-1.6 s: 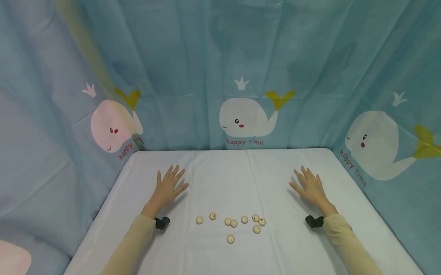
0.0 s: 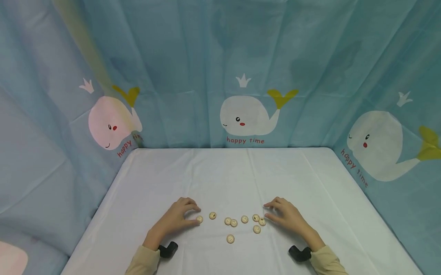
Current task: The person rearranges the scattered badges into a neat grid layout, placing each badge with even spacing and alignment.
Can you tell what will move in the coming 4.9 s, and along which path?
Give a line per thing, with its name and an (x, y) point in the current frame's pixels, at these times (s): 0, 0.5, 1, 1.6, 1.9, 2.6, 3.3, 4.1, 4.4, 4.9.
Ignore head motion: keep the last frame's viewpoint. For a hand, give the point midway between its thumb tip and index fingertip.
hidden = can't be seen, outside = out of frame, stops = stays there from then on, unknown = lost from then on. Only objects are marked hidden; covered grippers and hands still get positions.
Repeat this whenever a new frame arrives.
round cream badge: (262, 222) (261, 221) (262, 221) (266, 214) (270, 207) (276, 192) (276, 184) (267, 180) (265, 179) (263, 178)
right hand: (262, 214) (259, 223) (258, 225) (263, 217) (266, 210) (272, 195) (274, 186) (265, 182) (262, 181) (260, 180)

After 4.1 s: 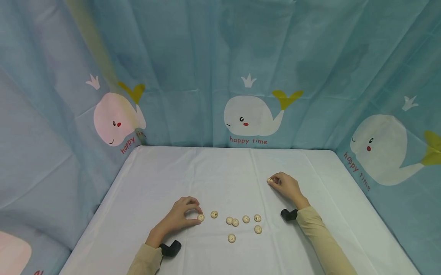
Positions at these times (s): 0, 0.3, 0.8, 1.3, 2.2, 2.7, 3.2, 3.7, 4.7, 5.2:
round cream badge: (257, 218) (257, 218) (257, 218) (257, 218) (257, 218) (257, 218) (257, 218) (257, 218) (257, 214) (259, 206)
right hand: (267, 183) (264, 182) (262, 181) (264, 182) (261, 198) (258, 207) (255, 217) (253, 221) (254, 217) (255, 208)

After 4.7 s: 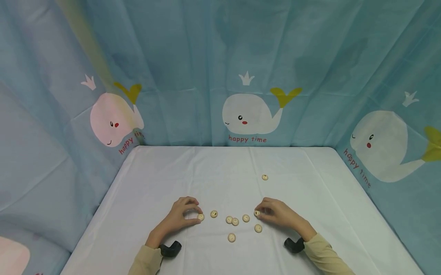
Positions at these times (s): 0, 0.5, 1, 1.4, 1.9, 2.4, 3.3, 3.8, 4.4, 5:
round cream badge: (257, 213) (259, 205) (263, 197) (266, 191) (270, 185) (274, 180) (277, 177) stops
right hand: (253, 216) (255, 207) (259, 200) (262, 194) (267, 187) (270, 181) (272, 178) (272, 177) (271, 179) (266, 186)

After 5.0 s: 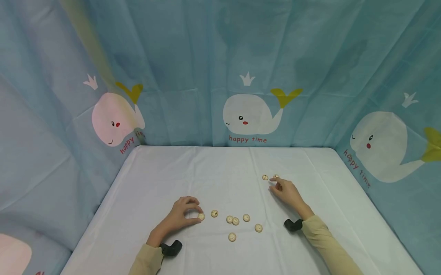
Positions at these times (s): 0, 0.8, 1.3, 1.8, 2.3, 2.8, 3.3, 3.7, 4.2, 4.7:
round cream badge: (258, 228) (258, 228) (258, 228) (258, 228) (258, 228) (258, 228) (258, 228) (258, 228) (261, 220) (265, 209)
right hand: (266, 186) (261, 200) (260, 209) (258, 215) (257, 221) (255, 231) (255, 233) (254, 233) (258, 224) (262, 212)

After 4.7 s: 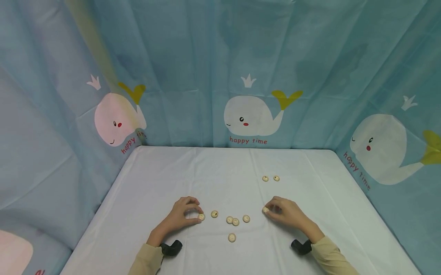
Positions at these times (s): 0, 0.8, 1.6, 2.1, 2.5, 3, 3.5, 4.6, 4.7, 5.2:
round cream badge: (265, 210) (275, 194) (285, 183) (285, 179) stops
right hand: (262, 213) (272, 197) (282, 185) (283, 181) (285, 180) (285, 179) (285, 179) (267, 189) (265, 190) (255, 199)

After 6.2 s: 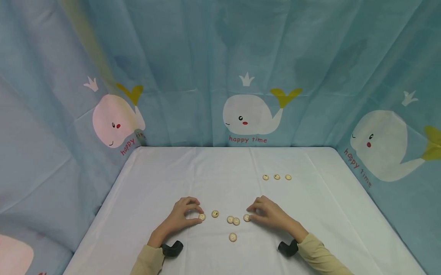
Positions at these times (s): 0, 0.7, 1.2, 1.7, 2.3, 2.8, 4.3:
round cream badge: (247, 218) (247, 218) (247, 217) (250, 211) (257, 200) (264, 193) (269, 186)
right hand: (245, 217) (242, 222) (243, 221) (246, 214) (254, 203) (260, 196) (266, 189)

